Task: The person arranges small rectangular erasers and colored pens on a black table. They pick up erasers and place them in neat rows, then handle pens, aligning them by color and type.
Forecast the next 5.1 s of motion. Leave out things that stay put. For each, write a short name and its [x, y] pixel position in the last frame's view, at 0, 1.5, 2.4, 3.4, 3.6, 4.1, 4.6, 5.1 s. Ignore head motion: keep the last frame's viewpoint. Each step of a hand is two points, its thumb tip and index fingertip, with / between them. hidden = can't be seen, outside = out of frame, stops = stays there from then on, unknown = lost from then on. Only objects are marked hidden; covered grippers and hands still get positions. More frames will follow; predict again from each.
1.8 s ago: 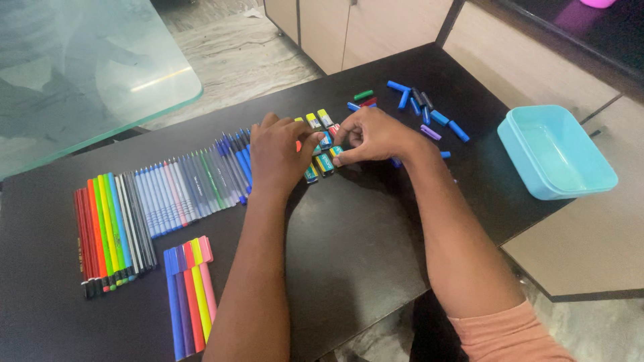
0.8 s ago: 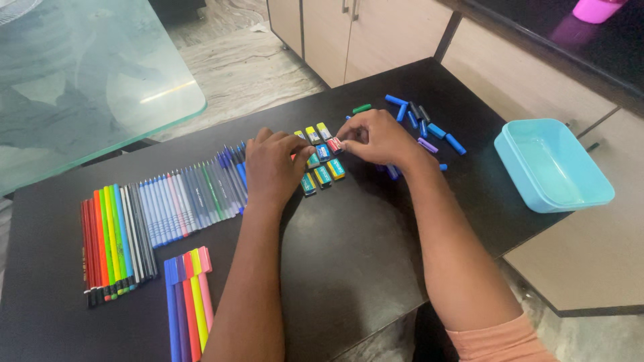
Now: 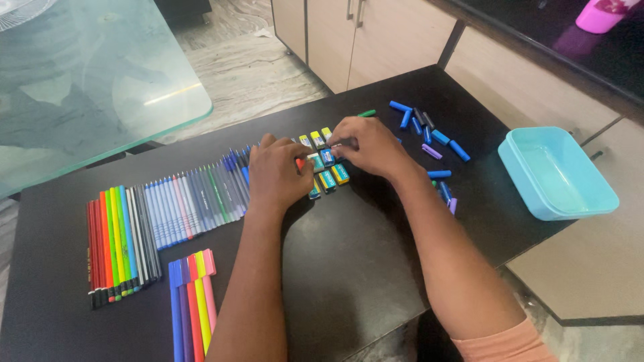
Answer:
left hand: [309, 164]/[310, 155] [313, 136]/[303, 150] [341, 147]/[326, 161] [263, 146]/[259, 142] [248, 151]/[251, 145] [267, 149]/[265, 146] [284, 147]/[280, 149] [295, 151]/[292, 147]
right hand: [333, 151]/[328, 143] [329, 115]/[344, 132] [349, 114]/[363, 137] [326, 126]/[342, 143] [327, 124]/[341, 139] [340, 124]/[348, 129] [329, 134]/[338, 139] [310, 134]/[326, 143]

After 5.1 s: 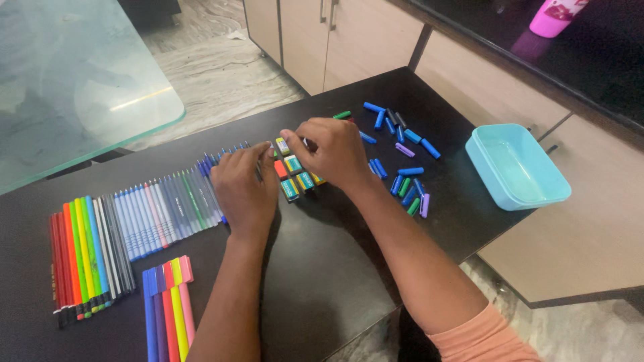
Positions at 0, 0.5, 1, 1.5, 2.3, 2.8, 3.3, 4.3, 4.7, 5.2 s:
blue pen cap: [379, 168] [379, 168] [379, 168] [379, 168] [379, 168] [379, 168] [379, 168] [382, 164] [381, 160] [306, 132]
left hand: [272, 151]/[269, 147] [270, 152]/[268, 150] [277, 149]/[275, 149] [277, 149]/[275, 149] [284, 149]/[282, 146] [285, 153]/[283, 152] [286, 152]/[283, 150] [289, 153]/[287, 151] [288, 154]/[286, 151] [285, 145]/[281, 140]
right hand: [286, 133]/[302, 142] [315, 118]/[329, 130] [424, 164]/[427, 159] [413, 188]/[413, 172] [329, 110]/[332, 110] [358, 132]/[361, 126] [377, 145]/[382, 142] [382, 174]/[372, 154] [372, 150]/[368, 142] [306, 140]/[298, 120]

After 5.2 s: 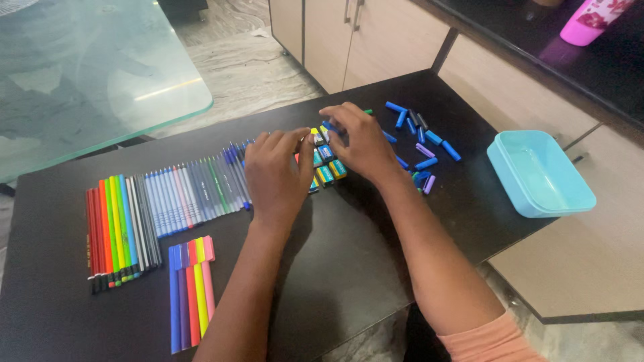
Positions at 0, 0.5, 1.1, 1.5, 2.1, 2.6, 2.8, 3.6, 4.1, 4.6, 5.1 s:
blue pen cap: [331, 127] [290, 127] [170, 161] hidden hidden hidden hidden hidden hidden hidden hidden
light blue pen: [152, 205] [152, 205] [152, 205] [152, 205] [152, 205] [152, 205] [152, 205] [152, 205] [153, 195] [154, 192] [154, 190]
set of colored connector markers: [192, 293] [192, 293] [192, 293] [192, 293] [192, 293] [192, 293] [192, 293] [192, 293] [182, 288] [172, 292] [172, 292]
left hand: [311, 137]/[308, 132] [155, 154]/[153, 146] [168, 167]/[159, 159] [132, 154]/[124, 149] [117, 150]/[113, 150] [108, 149]/[106, 152] [107, 148]/[106, 150] [110, 149]/[109, 152] stops
right hand: [329, 135]/[323, 115] [301, 131]/[288, 118] [180, 168]/[181, 154] [172, 188]/[170, 181] [171, 202]/[172, 200] [168, 214]/[169, 210] [166, 216]/[168, 213] [174, 229]/[165, 209] [169, 224]/[168, 207] [168, 223]/[171, 208] [163, 209]/[163, 202]

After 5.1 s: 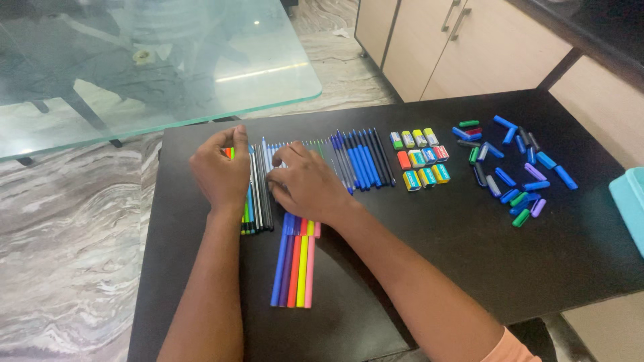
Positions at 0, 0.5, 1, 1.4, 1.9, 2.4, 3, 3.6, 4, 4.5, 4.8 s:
blue pen cap: hidden hidden [248, 142] [247, 146] [271, 135] [291, 139] [292, 142] [309, 147] [308, 148] [313, 151] [314, 152]
light blue pen: [267, 167] [267, 161] [271, 165] [270, 166] [306, 123] [326, 144] [328, 147] [330, 148] [326, 150] stops
left hand: [240, 126]/[237, 129] [242, 128]/[234, 127] [240, 128]/[233, 127] [237, 125]/[230, 124] [259, 123]/[257, 129] [279, 137]/[276, 133] [282, 136]/[279, 134] [299, 147]/[296, 143] [299, 148]/[298, 141] [302, 148]/[298, 140] [305, 150]/[301, 141]
right hand: [272, 186]/[271, 180] [281, 148]/[283, 144] [260, 139]/[278, 125] [263, 131]/[279, 122] [313, 88]/[313, 94] [332, 149]/[327, 139] [335, 156]/[324, 143] [331, 152]/[329, 145] [328, 155]/[328, 146] [333, 155]/[326, 147] [336, 155]/[325, 148]

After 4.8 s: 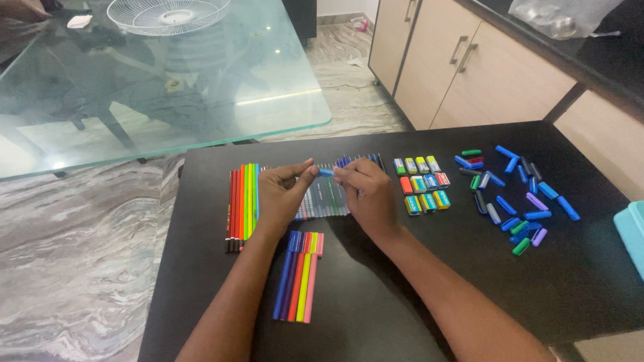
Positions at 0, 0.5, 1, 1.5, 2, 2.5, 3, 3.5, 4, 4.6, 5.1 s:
blue pen cap: [324, 172] [308, 162] [260, 148] [266, 154] [277, 163] [276, 163] [276, 163] [276, 163] [276, 163] [276, 168] [275, 171]
light blue pen: [337, 175] [327, 175] [273, 183] [275, 188] stops
left hand: [316, 170]/[313, 162] [314, 170]/[307, 145] [264, 152]/[254, 138] [267, 156]/[264, 143] [278, 165]/[270, 167] [273, 177]/[273, 170] [271, 179]/[271, 168] [272, 173]/[245, 145] [267, 176]/[247, 153] [275, 178]/[275, 159] [275, 186]/[271, 164]
right hand: [345, 175]/[334, 169] [325, 182]/[325, 166] [323, 188]/[318, 178] [321, 192]/[316, 185] [319, 195]/[316, 191] stops

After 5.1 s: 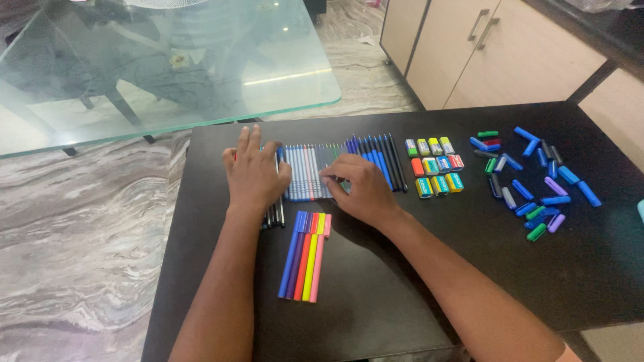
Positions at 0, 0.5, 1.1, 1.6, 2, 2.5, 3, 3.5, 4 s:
light blue pen: [288, 173] [288, 173] [287, 173] [285, 172] [286, 171] [286, 162] [286, 157] hidden hidden
left hand: [279, 167]/[275, 144] [278, 169]/[276, 140] [276, 165]/[275, 138] [280, 170]/[277, 140] [281, 167]/[276, 135] [283, 163]/[274, 140] [284, 154]/[274, 140] [283, 136]/[272, 138] [285, 139]/[270, 139]

